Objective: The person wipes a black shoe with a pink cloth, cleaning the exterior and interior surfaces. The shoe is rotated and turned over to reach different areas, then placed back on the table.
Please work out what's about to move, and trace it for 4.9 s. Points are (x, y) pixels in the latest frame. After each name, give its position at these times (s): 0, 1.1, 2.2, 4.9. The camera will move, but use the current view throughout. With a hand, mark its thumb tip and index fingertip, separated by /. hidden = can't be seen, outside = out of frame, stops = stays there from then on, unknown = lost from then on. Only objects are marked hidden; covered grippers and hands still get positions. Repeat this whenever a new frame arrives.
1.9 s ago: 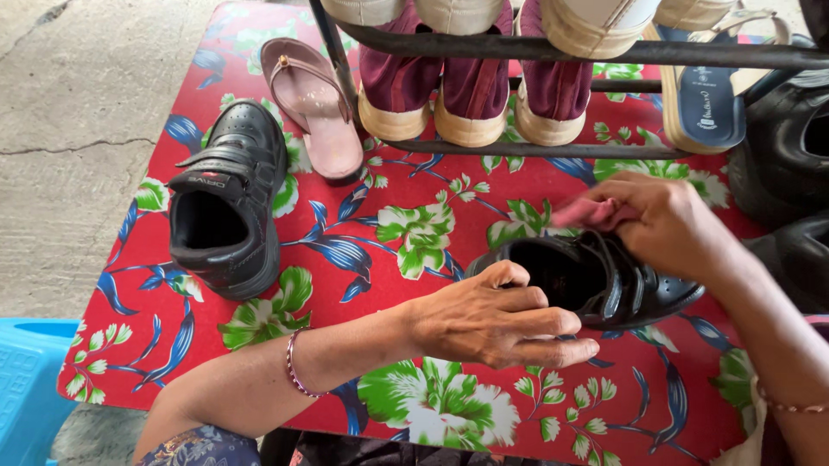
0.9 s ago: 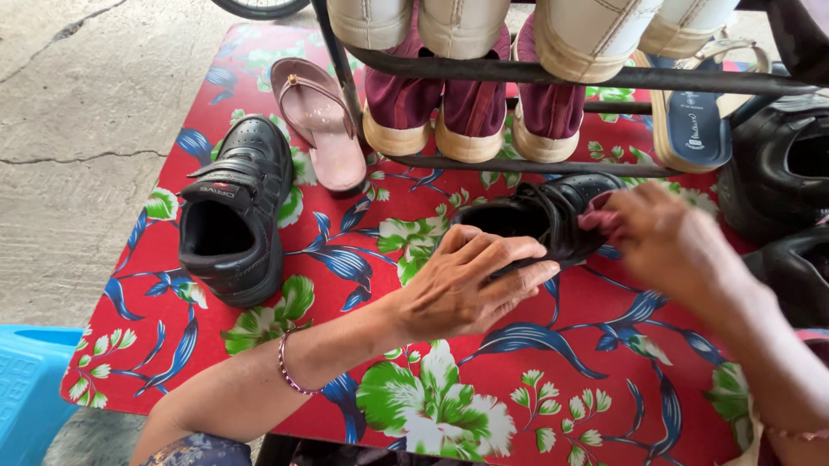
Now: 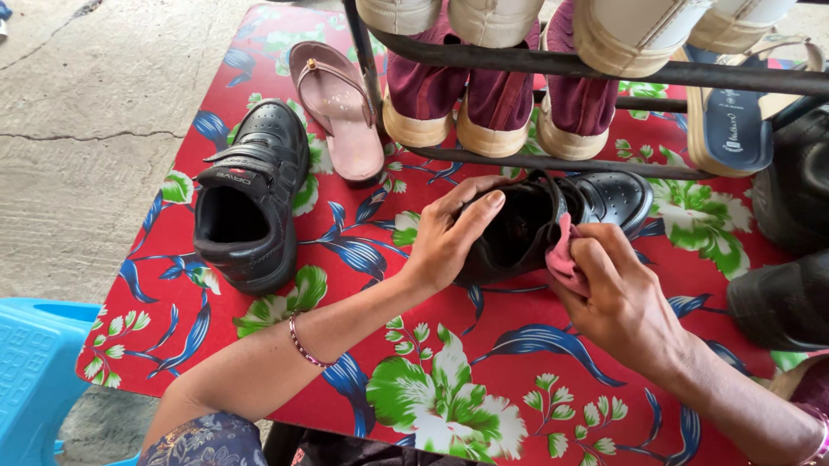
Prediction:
black velcro shoe: (551, 223) (561, 249) (596, 282) hidden
pink cloth: (565, 259) (659, 178) (656, 210) (631, 207)
left hand: (493, 199)/(503, 184) (500, 214)/(519, 204) (531, 333)/(541, 232) (736, 58)/outside
right hand: (554, 277)/(566, 258) (676, 214)/(664, 177) (679, 221)/(654, 186) (651, 222)/(633, 193)

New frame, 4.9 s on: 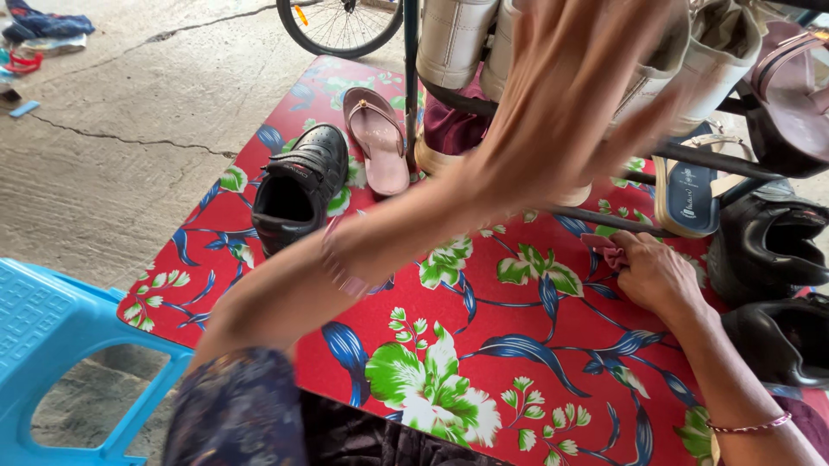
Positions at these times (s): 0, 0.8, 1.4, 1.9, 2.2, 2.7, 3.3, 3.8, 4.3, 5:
black velcro shoe: (301, 185) (301, 185) (302, 196) (339, 259) (454, 283) (505, 287) (510, 279) (506, 290) (516, 291) (522, 291)
pink cloth: (609, 251) (602, 253) (574, 285) (596, 283) (616, 259) (539, 263) (555, 264) (547, 286) (561, 284) (590, 263)
left hand: (663, 116)/(659, 57) outside (285, 200)/(295, 136) (306, 230)/(352, 224) (427, 260)/(464, 254) (487, 269)/(541, 240) (478, 262)/(537, 247) (479, 270)/(541, 249) (483, 273)/(554, 245) (481, 275)/(555, 245)
right hand: (625, 266)/(612, 240) (620, 271)/(612, 238) (592, 324)/(555, 271) (600, 289)/(577, 255) (612, 270)/(619, 225) (565, 291)/(541, 262) (574, 288)/(557, 269) (570, 310)/(559, 289) (578, 303)/(565, 283) (591, 278)/(585, 260)

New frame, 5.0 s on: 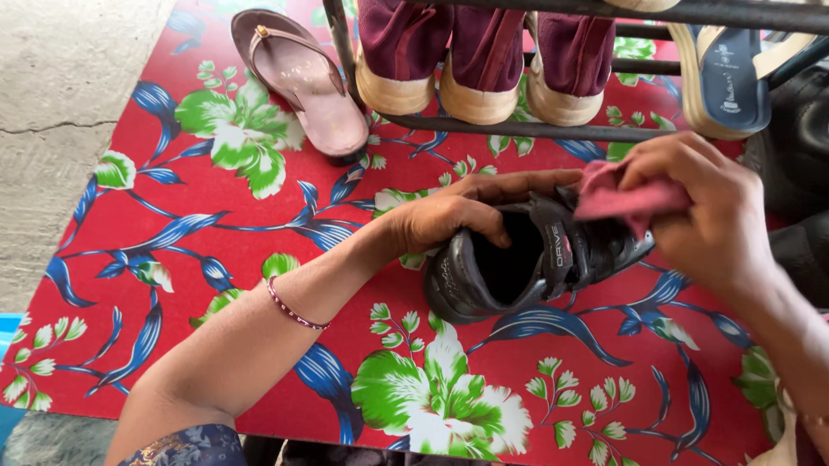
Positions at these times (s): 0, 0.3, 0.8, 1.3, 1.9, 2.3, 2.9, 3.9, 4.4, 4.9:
black velcro shoe: (544, 251) (545, 249) (553, 251) (549, 250) (554, 249) (545, 237) (556, 250) (550, 211) (537, 210) (541, 232)
pink cloth: (624, 197) (613, 193) (619, 189) (610, 185) (631, 184) (600, 248) (642, 178) (585, 246) (575, 223) (589, 230)
left hand: (490, 243)/(579, 182) (494, 238)/(579, 190) (499, 237)/(580, 188) (502, 240)/(578, 173) (505, 242)/(580, 170) (504, 233)/(574, 172) (497, 238)/(579, 177) (502, 206)/(560, 166) (483, 193)/(546, 157) (508, 209)/(561, 147)
right hand: (626, 215)/(619, 194) (630, 222)/(609, 199) (625, 200)/(618, 180) (626, 218)/(611, 194) (624, 196)/(621, 165) (610, 259)/(604, 231) (635, 183)/(627, 163) (579, 290)/(564, 273) (609, 257)/(581, 238) (611, 242)/(592, 216)

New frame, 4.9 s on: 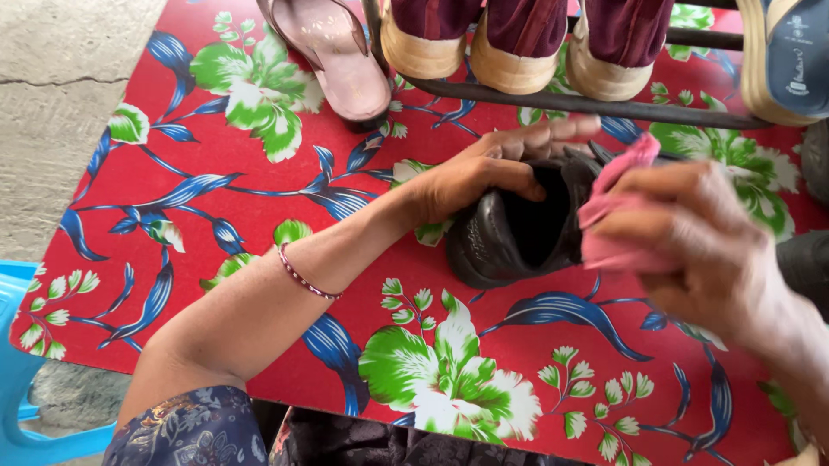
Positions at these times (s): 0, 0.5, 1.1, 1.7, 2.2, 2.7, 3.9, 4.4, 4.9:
black velcro shoe: (567, 217) (569, 227) (574, 225) (578, 231) (577, 233) (587, 232) (515, 248) (522, 262) (520, 270)
pink cloth: (622, 217) (618, 157) (622, 160) (655, 174) (669, 171) (668, 188) (547, 335) (611, 182) (604, 233)
left hand: (534, 191)/(597, 127) (535, 198)/(598, 144) (529, 195)/(589, 150) (528, 198)/(595, 144) (531, 198)/(594, 154) (548, 152)/(584, 135) (548, 188)/(585, 176) (544, 245)/(588, 175) (549, 271)/(600, 206)
right hand: (645, 231)/(627, 202) (644, 199)/(613, 178) (662, 189)/(640, 156) (673, 188)/(641, 149) (673, 170)/(663, 147) (651, 207)/(651, 181) (615, 321)/(587, 289) (630, 227)/(617, 179) (614, 249)/(623, 229)

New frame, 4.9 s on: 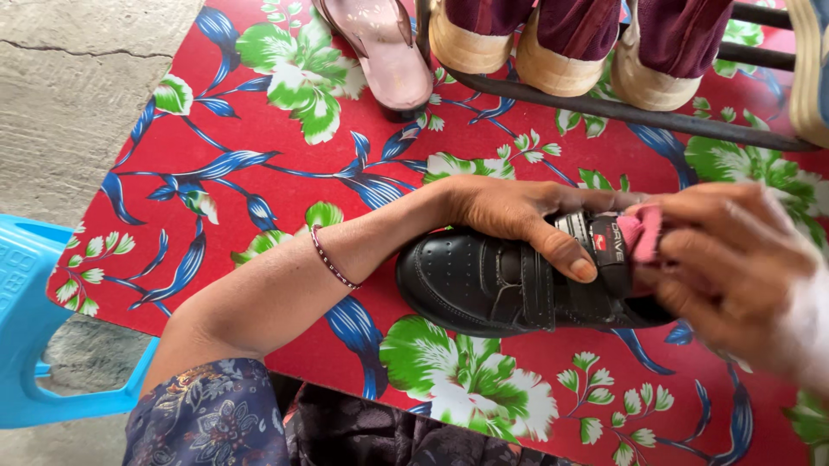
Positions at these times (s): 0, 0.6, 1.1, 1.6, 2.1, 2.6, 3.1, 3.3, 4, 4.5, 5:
black velcro shoe: (551, 272) (565, 271) (567, 269) (582, 245) (567, 216) (578, 199) (578, 203) (575, 197) (577, 189) (567, 193) (578, 191)
pink cloth: (644, 239) (650, 176) (652, 181) (563, 304) (615, 226) (654, 186) (673, 175) (609, 233) (589, 235) (599, 201) (564, 243)
left hand: (586, 275)/(640, 210) (589, 271)/(641, 169) (595, 268)/(636, 148) (602, 254)/(676, 173) (603, 174)/(625, 154) (594, 132)/(611, 126) (589, 121)/(616, 130) (590, 119)/(614, 130) (582, 115)/(606, 127) (593, 113)/(611, 132) (595, 119)/(609, 130)
right hand: (654, 258)/(665, 237) (672, 195)/(646, 192) (686, 212)/(662, 211) (646, 310)/(631, 274) (645, 278)/(618, 249) (644, 237)/(641, 215) (655, 229)/(641, 187) (631, 263)/(599, 240) (606, 287)/(597, 269) (622, 259)/(593, 221) (637, 279)/(584, 261)

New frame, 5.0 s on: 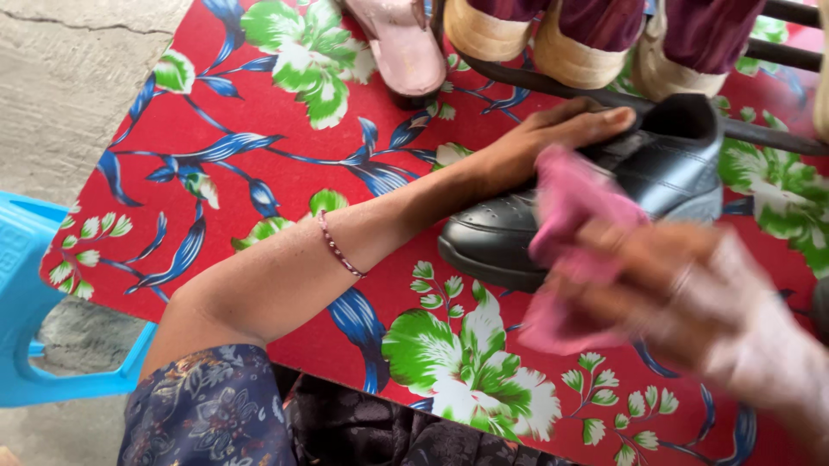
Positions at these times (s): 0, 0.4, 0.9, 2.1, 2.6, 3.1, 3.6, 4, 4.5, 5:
black velcro shoe: (593, 188) (583, 197) (591, 204) (628, 243) (627, 238) (685, 270) (645, 288) (634, 285) (610, 286) (628, 277)
pink cloth: (576, 239) (675, 166) (699, 180) (754, 197) (792, 225) (793, 235) (650, 193) (689, 214) (701, 271) (741, 233)
left hand: (616, 114)/(627, 127) (615, 112)/(631, 131) (617, 124)/(631, 136) (677, 219)/(660, 94) (606, 299)/(719, 157) (617, 211)/(735, 173) (615, 224)/(633, 177) (616, 222)/(636, 168) (610, 212)/(637, 174) (652, 272)/(725, 158)
right hand: (649, 279)/(598, 259) (646, 250)/(645, 227) (696, 246)/(682, 197) (716, 217)/(727, 195) (736, 223)/(734, 196) (727, 257)/(705, 224) (713, 238)/(674, 201) (725, 236)/(683, 191) (703, 281)/(681, 216) (751, 182)/(739, 139)

